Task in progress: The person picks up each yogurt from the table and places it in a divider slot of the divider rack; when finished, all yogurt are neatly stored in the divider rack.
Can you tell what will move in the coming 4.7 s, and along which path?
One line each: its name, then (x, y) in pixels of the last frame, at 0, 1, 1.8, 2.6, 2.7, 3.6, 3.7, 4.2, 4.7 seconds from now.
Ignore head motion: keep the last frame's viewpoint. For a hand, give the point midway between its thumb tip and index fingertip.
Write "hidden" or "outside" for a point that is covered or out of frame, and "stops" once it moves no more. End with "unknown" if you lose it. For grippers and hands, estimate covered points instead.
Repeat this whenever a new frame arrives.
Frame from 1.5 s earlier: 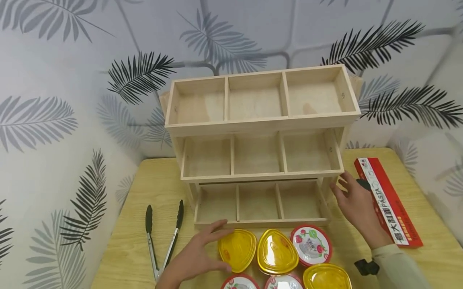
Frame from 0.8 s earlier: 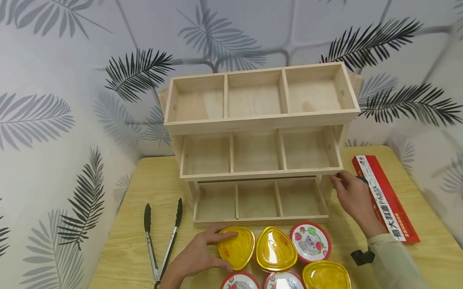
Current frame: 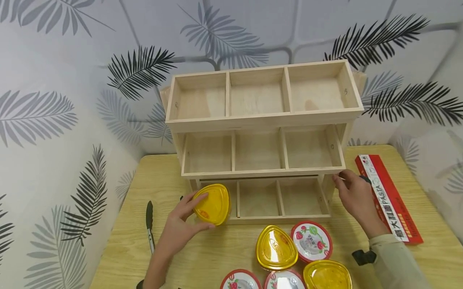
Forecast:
yellow-lidded yogurt cup: (213, 204) (217, 192) stops
yellow-lidded yogurt cup: (276, 248) (276, 248) (276, 248) (276, 248) (276, 248) (279, 245) (278, 245) (273, 233) (264, 204)
left hand: (215, 204) (221, 190) (223, 188) (226, 203) (234, 211) (269, 239) (269, 239) (263, 229) (256, 205)

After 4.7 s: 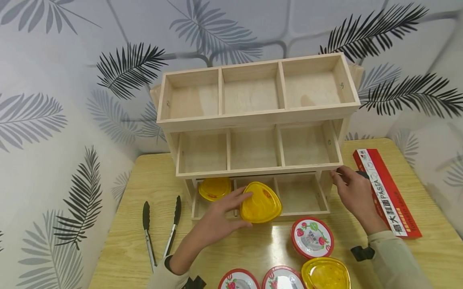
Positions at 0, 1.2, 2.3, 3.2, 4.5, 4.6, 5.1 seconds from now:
red-rimmed strawberry yogurt cup: (313, 238) (313, 238) (313, 238) (313, 238) (309, 237) (309, 236) (311, 227)
left hand: (252, 204) (254, 194) (219, 197) (193, 170) stops
right hand: (325, 166) (325, 166) (325, 166) (325, 173) (311, 238) (311, 238) (314, 230)

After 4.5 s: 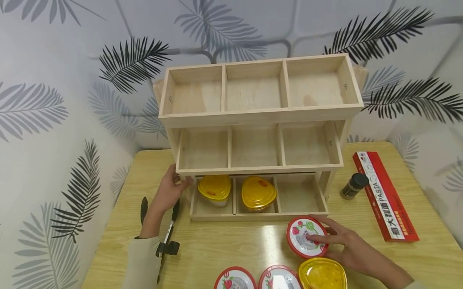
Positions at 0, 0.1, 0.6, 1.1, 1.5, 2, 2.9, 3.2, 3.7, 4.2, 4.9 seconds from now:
red-rimmed strawberry yogurt cup: (307, 237) (308, 236) (310, 227) (309, 194) (302, 190) (301, 190) (299, 192) stops
right hand: (309, 239) (309, 239) (313, 230) (309, 201) (302, 194) (300, 195) (298, 197) (299, 198) (314, 219) (318, 266) (311, 284)

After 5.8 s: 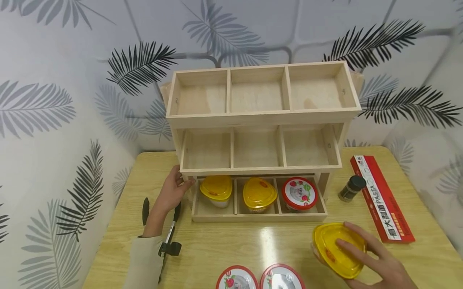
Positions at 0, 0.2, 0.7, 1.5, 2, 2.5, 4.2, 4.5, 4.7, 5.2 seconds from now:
yellow-lidded yogurt cup: (339, 249) (349, 214) (382, 84) (334, 74) (329, 80) stops
red-rimmed strawberry yogurt cup: (282, 279) (282, 279) (282, 279) (282, 279) (282, 279) (282, 279) (282, 281) (289, 277) (295, 269) (289, 212)
right hand: (327, 249) (344, 219) (372, 99) (323, 85) (316, 91) (345, 101) (276, 283) (282, 271) (287, 268) (288, 218)

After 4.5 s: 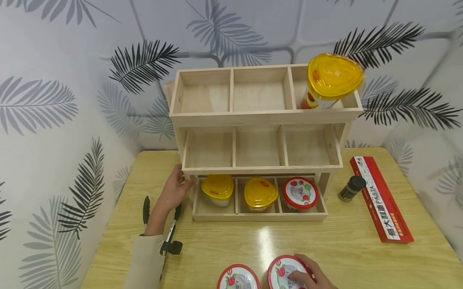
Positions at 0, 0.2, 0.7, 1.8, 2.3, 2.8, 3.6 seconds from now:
red-rimmed strawberry yogurt cup: (290, 275) (296, 267) (291, 210) (273, 85) (270, 77) (268, 84) (267, 87)
right hand: (282, 269) (288, 267) (290, 216) (268, 100) (265, 92) (263, 98) (262, 101)

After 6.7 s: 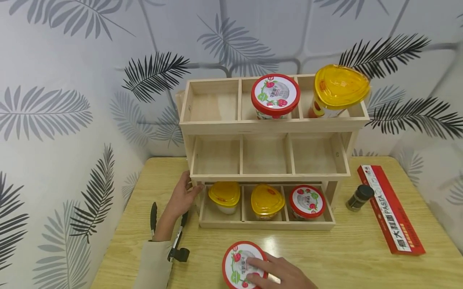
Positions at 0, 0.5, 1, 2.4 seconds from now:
red-rimmed strawberry yogurt cup: (239, 243) (232, 186) (211, 120) (214, 97)

